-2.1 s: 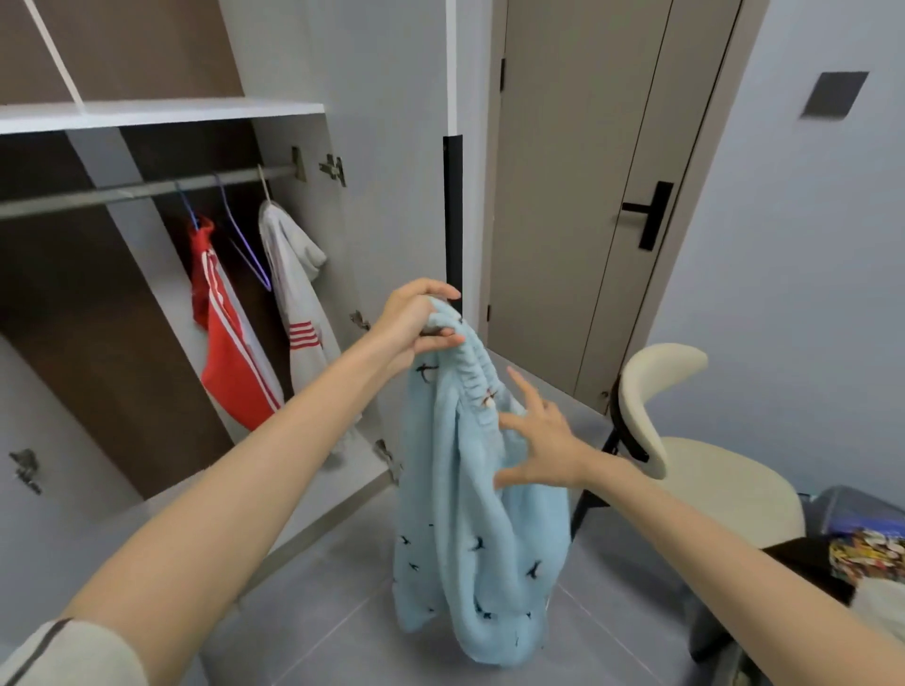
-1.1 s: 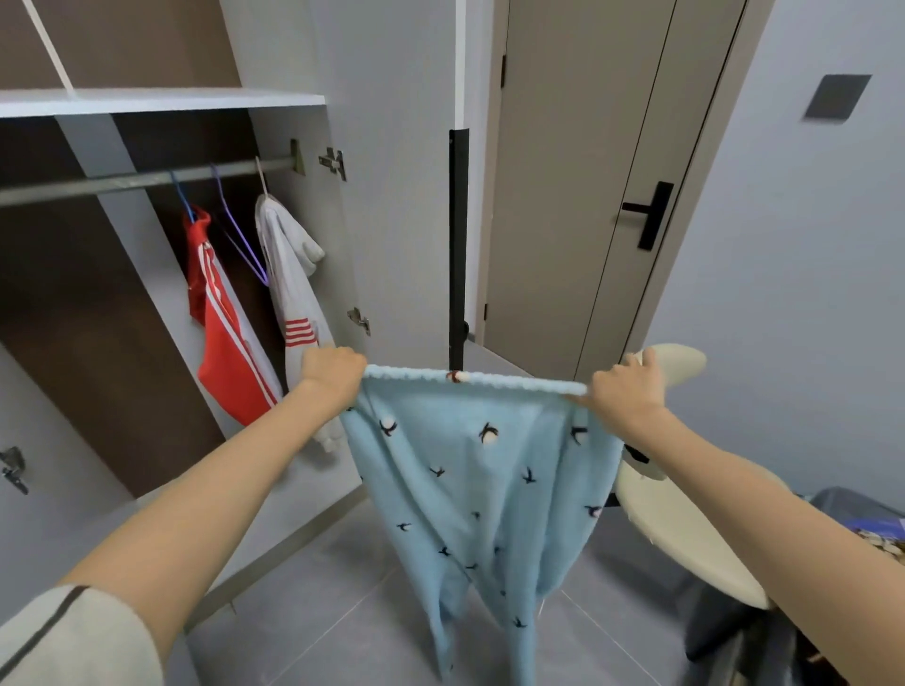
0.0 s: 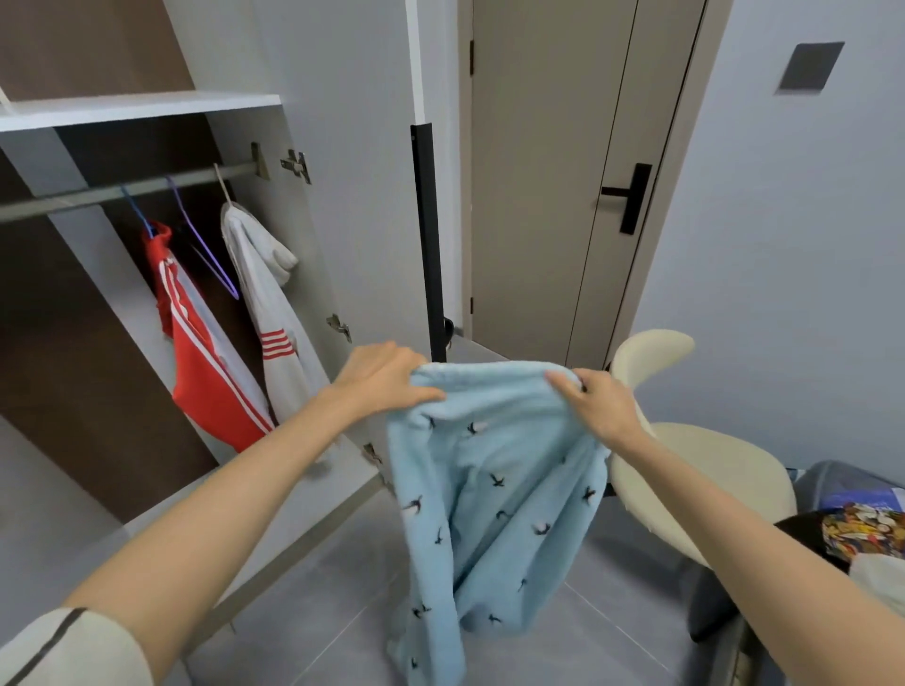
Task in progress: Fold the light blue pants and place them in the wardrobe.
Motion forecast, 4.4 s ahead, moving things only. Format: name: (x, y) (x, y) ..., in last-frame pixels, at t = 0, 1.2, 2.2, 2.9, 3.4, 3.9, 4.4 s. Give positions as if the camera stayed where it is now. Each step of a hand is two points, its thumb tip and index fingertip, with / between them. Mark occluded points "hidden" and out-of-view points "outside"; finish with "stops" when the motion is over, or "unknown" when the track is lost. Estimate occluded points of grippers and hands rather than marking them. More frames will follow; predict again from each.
light blue patterned pants: (488, 488) (475, 488) (520, 501) (548, 492) (575, 510) (655, 522) (731, 475)
left hand: (444, 386)/(410, 389) (344, 382)/(360, 368) (509, 361)/(516, 358) (505, 373)/(487, 381) (570, 376)/(560, 381) (594, 364)/(651, 339) (704, 329)/(739, 308)
right hand: (556, 362)/(583, 395) (597, 465)/(624, 466) (519, 394)/(518, 378) (608, 366)/(642, 348) (661, 413)/(661, 394) (786, 430)/(801, 411) (877, 377)/(869, 365)

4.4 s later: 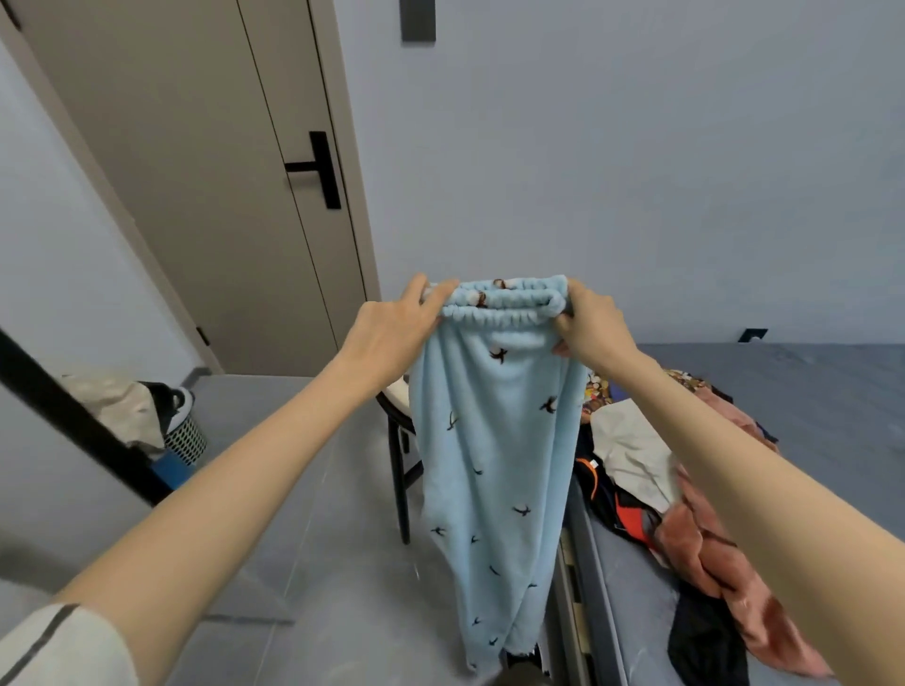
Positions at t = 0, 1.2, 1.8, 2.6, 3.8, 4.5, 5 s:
light blue patterned pants: (498, 453) (486, 298) (496, 362) (501, 345) (500, 378) (496, 380) (494, 356)
left hand: (420, 317)/(441, 283) (444, 238)/(456, 228) (474, 354)/(483, 348) (481, 320)/(484, 317) (483, 354)/(481, 331) (473, 360)/(472, 352) (463, 323)/(470, 319)
right hand: (559, 311)/(551, 300) (512, 245)/(509, 242) (529, 353)/(526, 344) (526, 319)/(523, 316) (515, 359)/(518, 352) (517, 354)/(514, 347) (528, 322)/(517, 317)

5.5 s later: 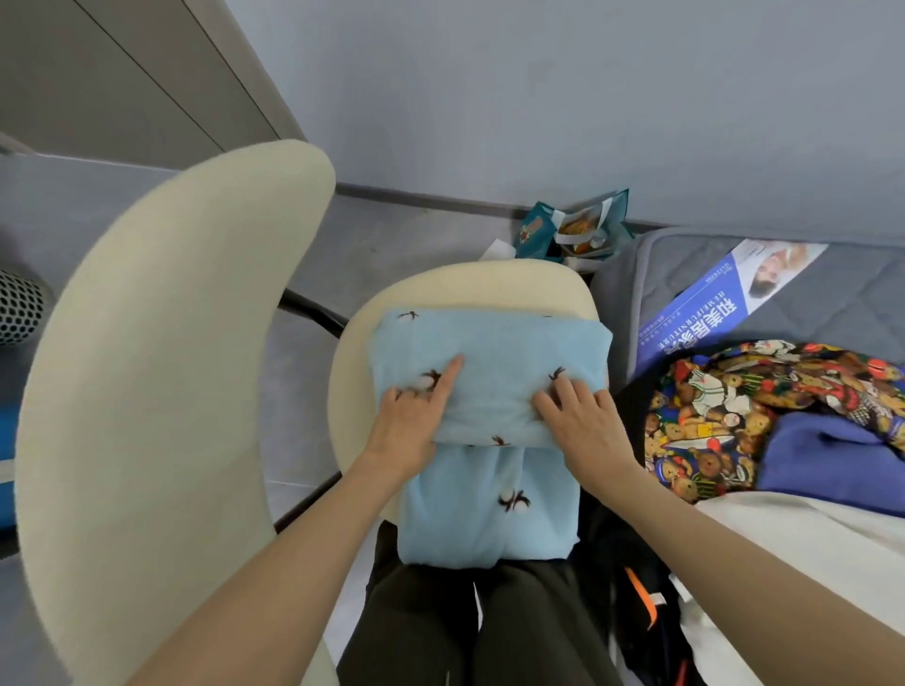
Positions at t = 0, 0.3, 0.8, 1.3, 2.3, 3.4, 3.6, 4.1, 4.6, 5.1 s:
light blue patterned pants: (491, 424) (495, 437) (489, 433) (492, 429) (478, 390) (471, 436) (466, 447) (459, 443) (474, 464) (535, 615)
left hand: (433, 428)/(455, 354) (481, 385)/(485, 350) (466, 379)/(473, 342) (453, 391)/(451, 333) (396, 374)/(434, 323) (449, 395)/(430, 366) (448, 431)/(395, 393) (436, 397)/(377, 368) (435, 418)/(412, 431) (459, 604)/(443, 568)
right hand: (581, 444)/(552, 406) (564, 421)/(552, 385) (516, 405)/(513, 359) (523, 388)/(523, 335) (561, 381)/(537, 339) (502, 422)/(514, 414) (489, 458)/(519, 440) (486, 439)/(548, 425) (498, 442)/(515, 437) (573, 606)/(583, 553)

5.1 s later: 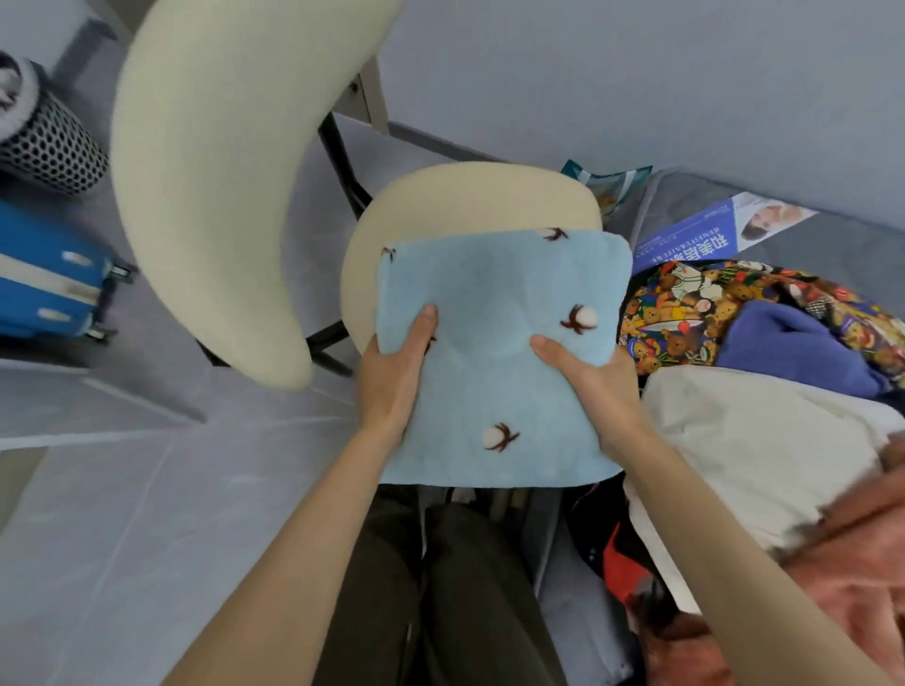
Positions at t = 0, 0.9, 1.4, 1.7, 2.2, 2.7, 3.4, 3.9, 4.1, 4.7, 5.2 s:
light blue patterned pants: (498, 361) outside hidden hidden hidden hidden hidden hidden hidden hidden hidden

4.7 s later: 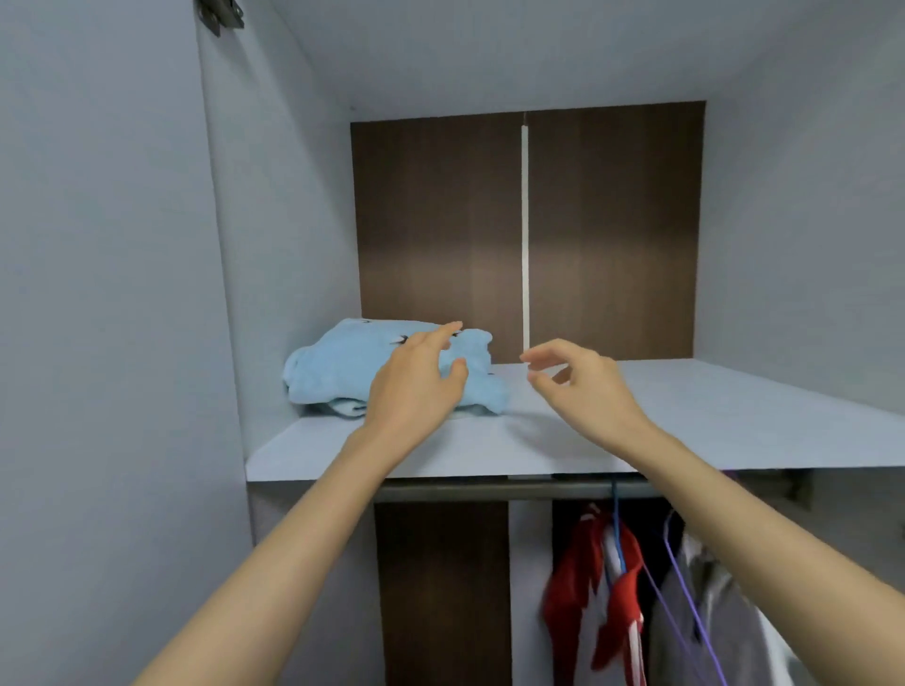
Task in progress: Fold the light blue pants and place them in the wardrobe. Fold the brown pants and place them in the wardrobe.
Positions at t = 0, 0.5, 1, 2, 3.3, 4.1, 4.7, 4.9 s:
left hand: (457, 353)/(459, 316) (676, 455)/(677, 393) unknown
right hand: (531, 369)/(519, 358) (822, 536)/(786, 507) unknown

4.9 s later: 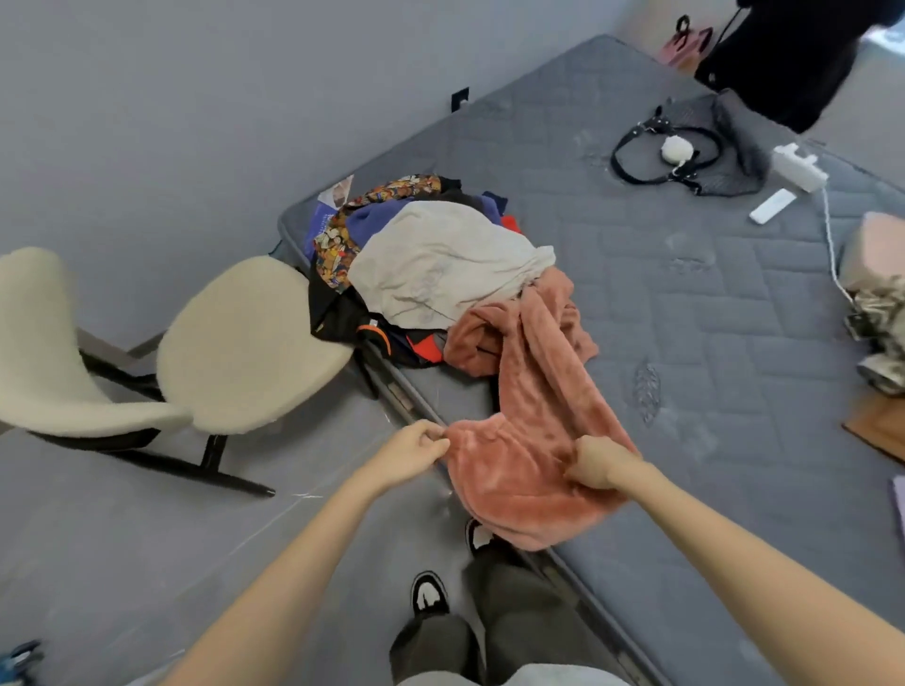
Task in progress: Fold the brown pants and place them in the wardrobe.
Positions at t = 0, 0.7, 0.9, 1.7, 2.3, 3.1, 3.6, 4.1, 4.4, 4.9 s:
reddish-brown fleece pants: (537, 410) (589, 382) (563, 365) (581, 407) (601, 419) (590, 407) (462, 469) (147, 615) outside outside
left hand: (448, 440)/(446, 435) (566, 373)/(564, 361) (541, 342)/(539, 333) (536, 416)/(544, 404) (616, 362)/(602, 344) (561, 395)/(555, 378) (364, 473)/(342, 470) outside outside unknown
right hand: (569, 469)/(578, 466) (636, 414)/(636, 408) (606, 353)/(608, 340) (632, 416)/(643, 418) (635, 368)/(634, 376) (633, 360)/(644, 359) (460, 399)/(457, 405) outside outside outside

